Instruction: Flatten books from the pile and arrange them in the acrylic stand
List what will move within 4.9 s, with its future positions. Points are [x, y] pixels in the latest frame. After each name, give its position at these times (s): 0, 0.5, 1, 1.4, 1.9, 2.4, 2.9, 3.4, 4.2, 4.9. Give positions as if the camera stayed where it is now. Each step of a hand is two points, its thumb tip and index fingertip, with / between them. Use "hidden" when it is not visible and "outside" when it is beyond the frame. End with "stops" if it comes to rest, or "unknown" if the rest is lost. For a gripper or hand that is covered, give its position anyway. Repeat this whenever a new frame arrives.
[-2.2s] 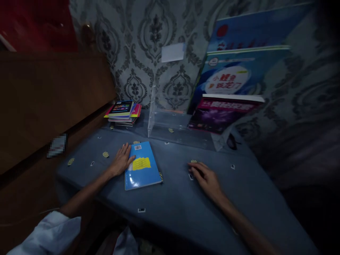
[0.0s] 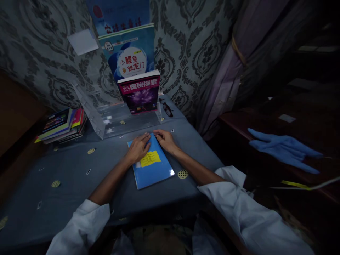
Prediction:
left hand: [149, 143]/[152, 137] [151, 143]/[154, 136] [151, 143]/[155, 136] [151, 143]/[155, 136] [151, 143]/[155, 136] [152, 145]/[157, 139] [152, 144]/[157, 140] [152, 146]/[158, 140] [159, 166]/[165, 158] [161, 179]/[166, 169]
right hand: [156, 136]/[151, 132] [156, 136]/[150, 132] [156, 138]/[149, 133] [158, 140]/[149, 134] [159, 145]/[150, 138] [160, 150]/[154, 143] [165, 182]/[159, 153] [160, 178]/[156, 152] [168, 176]/[162, 165] [173, 181]/[165, 173]

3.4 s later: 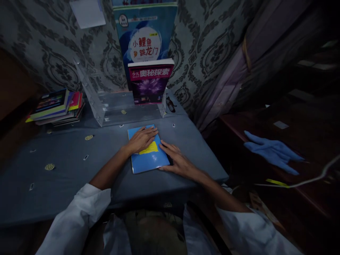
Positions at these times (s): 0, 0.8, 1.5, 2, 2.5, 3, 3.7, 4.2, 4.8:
left hand: [154, 138]/[159, 133] [160, 158]/[166, 150] [161, 169]/[166, 161] [132, 139]/[133, 132] [132, 139]/[134, 131] [132, 139]/[134, 132] [136, 137]/[137, 131] [140, 136]/[142, 130] [151, 132]/[154, 126]
right hand: [159, 169]/[157, 144] [167, 167]/[162, 156] [173, 172]/[165, 164] [162, 161]/[154, 153] [132, 138]/[126, 131] [136, 139]/[132, 132] [138, 138]/[134, 131] [146, 136]/[143, 129] [154, 138]/[150, 129]

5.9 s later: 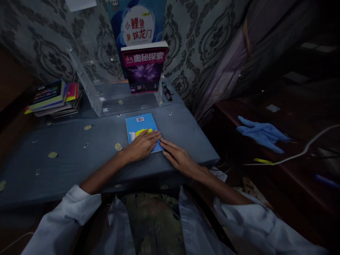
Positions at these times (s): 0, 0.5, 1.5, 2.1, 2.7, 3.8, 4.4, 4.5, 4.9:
blue paperback with yellow heart: [143, 133] [143, 134] [126, 133] [126, 132] [127, 137] [129, 140] [131, 142] [131, 138] [139, 112]
left hand: [156, 144]/[162, 137] [159, 150]/[165, 145] [144, 125]/[147, 121] [145, 153]/[153, 145] [134, 158]/[138, 145] [121, 146]/[115, 136] [122, 137]/[120, 132] [123, 134]/[122, 128] [124, 121]/[128, 112]
right hand: [163, 153]/[156, 143] [167, 160]/[158, 154] [150, 125]/[145, 126] [151, 127]/[144, 125] [151, 144]/[144, 141] [127, 128]/[126, 120] [133, 135]/[135, 122] [134, 132]/[139, 119] [149, 113]/[145, 108]

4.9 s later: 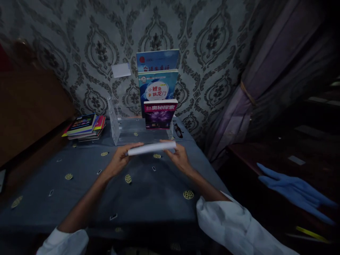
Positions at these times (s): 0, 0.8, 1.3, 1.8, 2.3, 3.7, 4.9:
blue paperback with yellow heart: [152, 148] [149, 164] stops
left hand: [139, 155]/[142, 146] [138, 154]/[140, 149] [148, 151]/[152, 148] [155, 151]/[161, 147] [154, 151]/[161, 148] [155, 158]/[164, 154] [153, 195]/[164, 181]
right hand: [161, 150]/[158, 145] [157, 159]/[152, 153] [157, 159]/[152, 152] [158, 157]/[154, 151] [158, 157]/[154, 151] [161, 164]/[156, 157] [167, 196]/[157, 184]

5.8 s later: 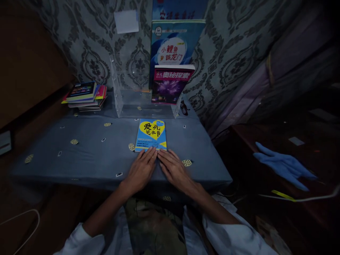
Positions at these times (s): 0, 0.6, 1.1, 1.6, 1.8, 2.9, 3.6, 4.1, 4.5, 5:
left hand: [154, 163]/[159, 152] [138, 162]/[143, 150] [138, 159]/[142, 151] [138, 157]/[143, 150] [139, 156]/[143, 150] [169, 136]/[163, 126] [171, 138]/[169, 135] [172, 136]/[169, 135] [173, 138]/[169, 135] [168, 131]/[167, 130]
right hand: [161, 163]/[153, 154] [145, 159]/[137, 154] [136, 146]/[131, 144] [147, 125]/[144, 120] [156, 123]/[152, 119] [175, 123]/[170, 124] [181, 127]/[175, 129] [185, 125]/[178, 125] [180, 129]/[177, 135] [172, 126]/[167, 124]

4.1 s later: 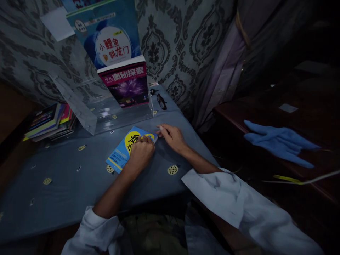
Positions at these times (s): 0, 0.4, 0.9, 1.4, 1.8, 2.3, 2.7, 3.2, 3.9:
left hand: [150, 142]/[148, 141] [152, 144]/[148, 140] [144, 138]/[145, 137] [146, 153]/[146, 140] [143, 166]/[146, 154] [143, 164]/[146, 156] [143, 165]/[146, 155] [138, 161]/[141, 151] [130, 136]/[128, 129]
right hand: [159, 127]/[153, 128] [155, 133]/[155, 139] [148, 130]/[143, 130] [142, 134]/[137, 131] [145, 149]/[138, 141] [146, 157]/[141, 147] [145, 160]/[141, 147] [146, 165]/[141, 147] [146, 165]/[141, 146]

